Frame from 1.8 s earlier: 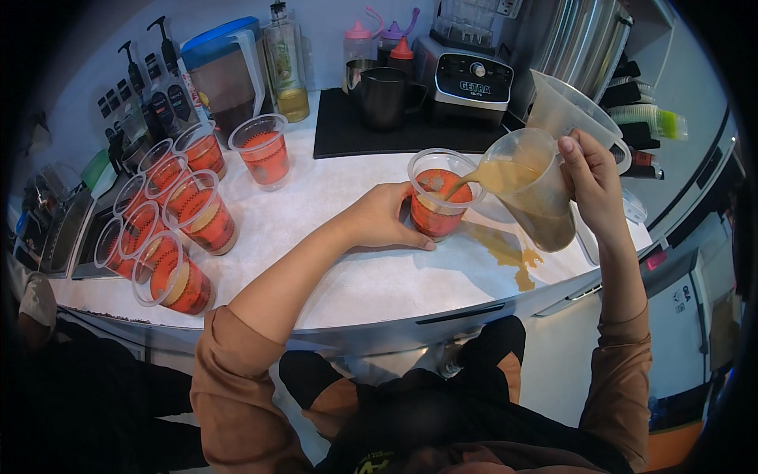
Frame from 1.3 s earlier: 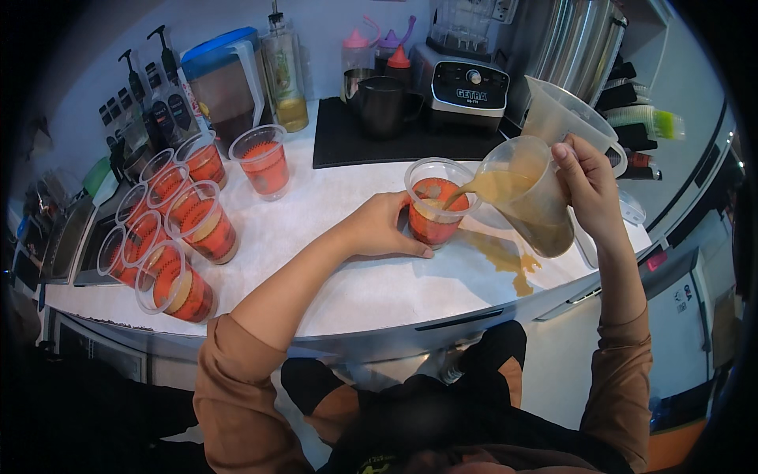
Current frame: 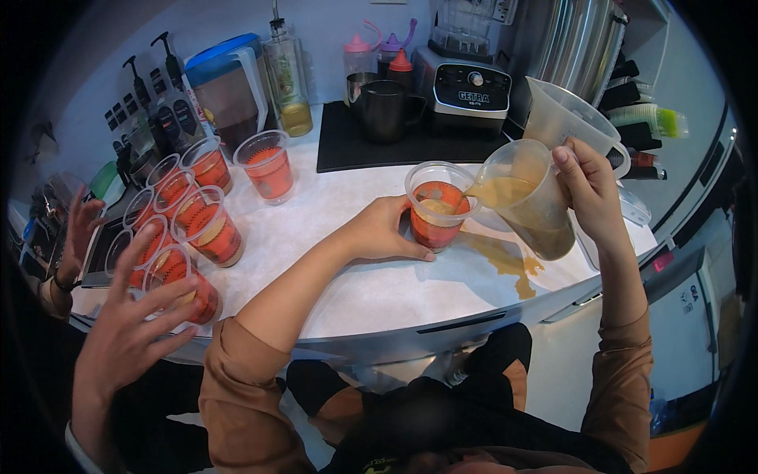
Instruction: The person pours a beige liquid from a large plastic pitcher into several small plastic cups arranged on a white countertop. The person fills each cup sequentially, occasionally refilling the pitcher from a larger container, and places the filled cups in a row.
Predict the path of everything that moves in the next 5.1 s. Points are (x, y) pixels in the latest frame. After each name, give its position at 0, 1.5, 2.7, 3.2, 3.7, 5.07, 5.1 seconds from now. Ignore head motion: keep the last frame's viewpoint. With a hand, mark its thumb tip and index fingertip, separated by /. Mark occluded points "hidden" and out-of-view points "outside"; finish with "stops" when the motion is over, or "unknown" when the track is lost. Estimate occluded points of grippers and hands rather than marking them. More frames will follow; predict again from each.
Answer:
small clear measuring jug: (527, 198) (578, 233) (586, 230) (587, 228) (536, 186) (524, 181) (523, 181)
clear plastic cup with orange print: (438, 207) (160, 310) (135, 266) stops
clear plastic cup with orange print: (267, 167) (267, 167) (267, 167) (367, 141) (431, 211) stops
left hand: (431, 261)/(432, 214) (162, 304)/(136, 293) (280, 204)/(245, 174) (368, 157)/(342, 158) (428, 230)/(404, 201) (420, 182)/(428, 163) (421, 183)/(428, 163)
right hand: (559, 150)/(563, 179) (631, 220)/(615, 224) (637, 219)/(621, 220) (641, 205)/(621, 213) (578, 142)/(573, 171) (529, 127)/(545, 152) (528, 127)/(545, 152)

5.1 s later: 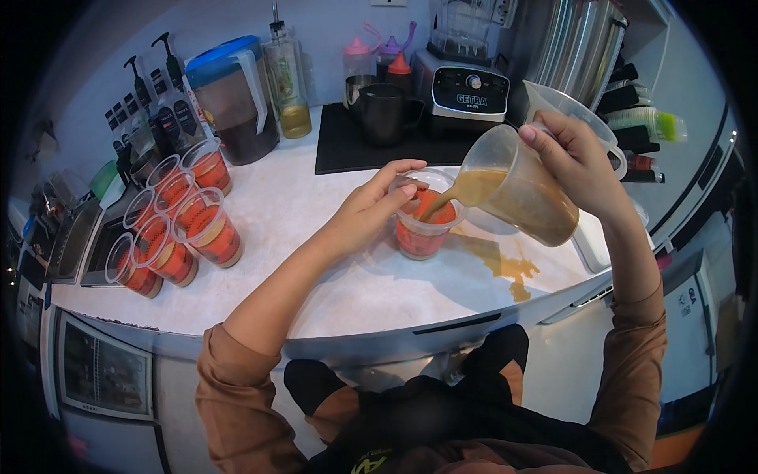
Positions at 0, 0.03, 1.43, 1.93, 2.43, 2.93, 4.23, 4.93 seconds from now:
small clear measuring jug: (516, 185) (516, 185) (522, 187) (525, 185) (517, 204) (542, 222) (559, 218) (550, 220)
clear plastic cup with orange print: (423, 216) (422, 216) (424, 215) (425, 215) (424, 214) (271, 286) hidden hidden
left hand: (414, 186)/(423, 166) (415, 186)/(423, 166) (415, 190)/(422, 167) (414, 190)/(421, 167) (442, 251)/(424, 181) (300, 317)/(254, 239) (144, 260)/(104, 280) (466, 280)/(459, 247)
right hand: (521, 132)/(538, 157) (521, 132)/(538, 156) (524, 139)/(539, 161) (528, 140)/(541, 163) (567, 170)/(549, 183) (589, 215)/(571, 219) (590, 229)/(570, 234) (568, 221)/(553, 230)

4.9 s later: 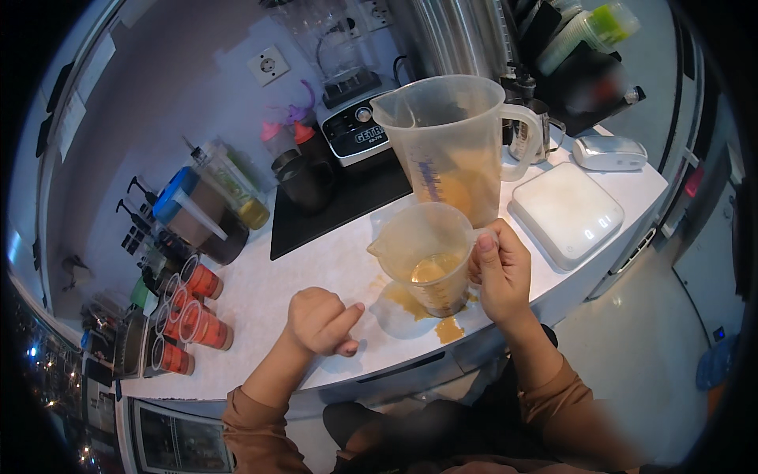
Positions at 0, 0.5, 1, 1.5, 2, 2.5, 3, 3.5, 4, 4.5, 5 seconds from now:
stack of orange-printed plastic cups: hidden hidden (603, 94) (604, 89) (655, 79) (407, 361) (229, 218) (276, 208) (285, 217) stops
clear plastic cup with orange print: hidden hidden hidden hidden hidden hidden hidden hidden (277, 204) (263, 184) (237, 216)
left hand: (364, 338)/(356, 307) (284, 372)/(253, 352) (308, 355)/(278, 334) (312, 364)/(291, 346) (314, 364)/(291, 348) (379, 434)/(309, 318) (250, 234)/(213, 202) (290, 239)/(297, 222) (281, 200)/(253, 189) (252, 174)/(232, 166) (257, 224)/(260, 204)
right hand: (480, 238)/(472, 251) (489, 242)/(481, 241) (536, 219)/(563, 194) (607, 91)/(616, 79) (662, 70)/(674, 70) (447, 393)/(488, 313) (536, 326)/(583, 281) (566, 301)/(583, 269) (582, 277)/(580, 253) (581, 272)/(572, 256) (448, 299)/(505, 233)

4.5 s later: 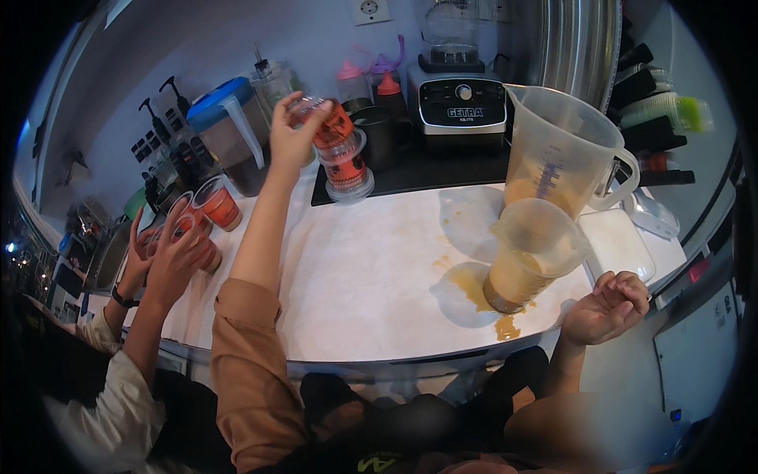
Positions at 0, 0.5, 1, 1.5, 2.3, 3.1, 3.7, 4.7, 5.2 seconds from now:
small clear measuring jug: (532, 254) (532, 254) (514, 227) (459, 185) (451, 184) (453, 181) (455, 179) (453, 181) (463, 183)
clear plastic cup with orange print: (324, 121) (297, 143) (387, 239) (382, 241) (385, 239) (386, 237) stops
left hand: (321, 105)/(293, 92) (328, 159)/(329, 139) (396, 288)/(392, 224) (395, 292)/(396, 221) (395, 289)/(395, 219) stops
right hand: (630, 303)/(625, 287) (527, 298)/(586, 251) (490, 268)/(544, 203) (483, 233)/(488, 147) (490, 226)/(462, 147) unknown

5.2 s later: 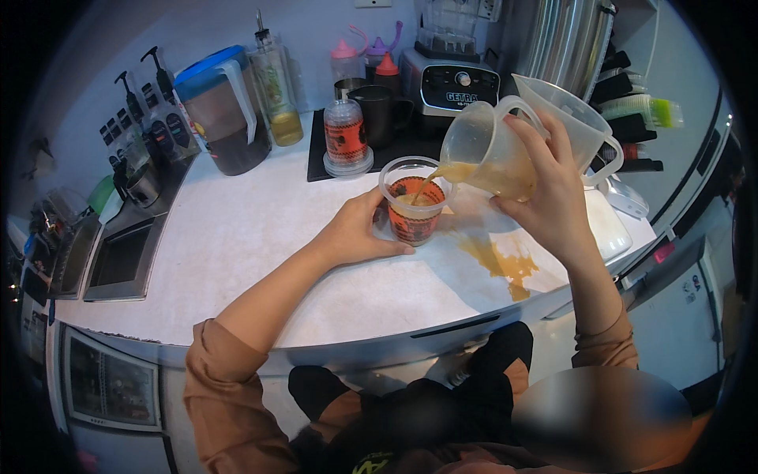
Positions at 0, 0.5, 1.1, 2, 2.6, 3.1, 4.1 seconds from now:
small clear measuring jug: (490, 150) (535, 199) (543, 209) (544, 206) (542, 205) (510, 129) (476, 159)
clear plastic cup with orange print: (415, 201) (366, 208) (158, 236) (160, 232) (160, 232) (160, 232) hidden
clear plastic cup with orange print: hidden hidden hidden (337, 128) (315, 63) (413, 193) (420, 211)
left hand: (411, 254)/(404, 191) (383, 224)/(352, 175) (166, 234)/(145, 225) (361, 115)/(314, 102) (310, 90)/(289, 83) (434, 248)/(421, 192) (431, 265)/(423, 204)
right hand: (504, 197)/(507, 123) (510, 239)/(552, 177) (520, 246)/(559, 188) (518, 243)/(565, 190) (516, 244)/(561, 191) (524, 179)/(543, 105) (506, 165)/(477, 128)

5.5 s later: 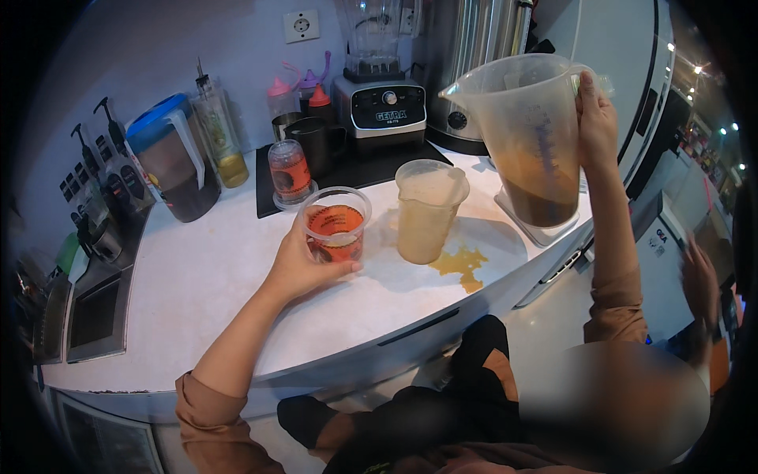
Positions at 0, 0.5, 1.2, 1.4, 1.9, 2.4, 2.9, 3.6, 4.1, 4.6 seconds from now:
large clear measuring pitcher: (529, 140) (541, 153) (540, 140) (540, 139) (542, 136) (544, 134) (542, 138) (542, 135) (541, 133) (536, 142)
right hand: (585, 75)/(569, 87) (546, 69)/(540, 83) (524, 58)/(529, 74) (522, 57)/(524, 70) (522, 54)/(520, 63) (524, 52)/(523, 61) (527, 57)/(524, 66) (521, 59)/(520, 66) (519, 57)/(523, 62) (540, 73)/(541, 78)

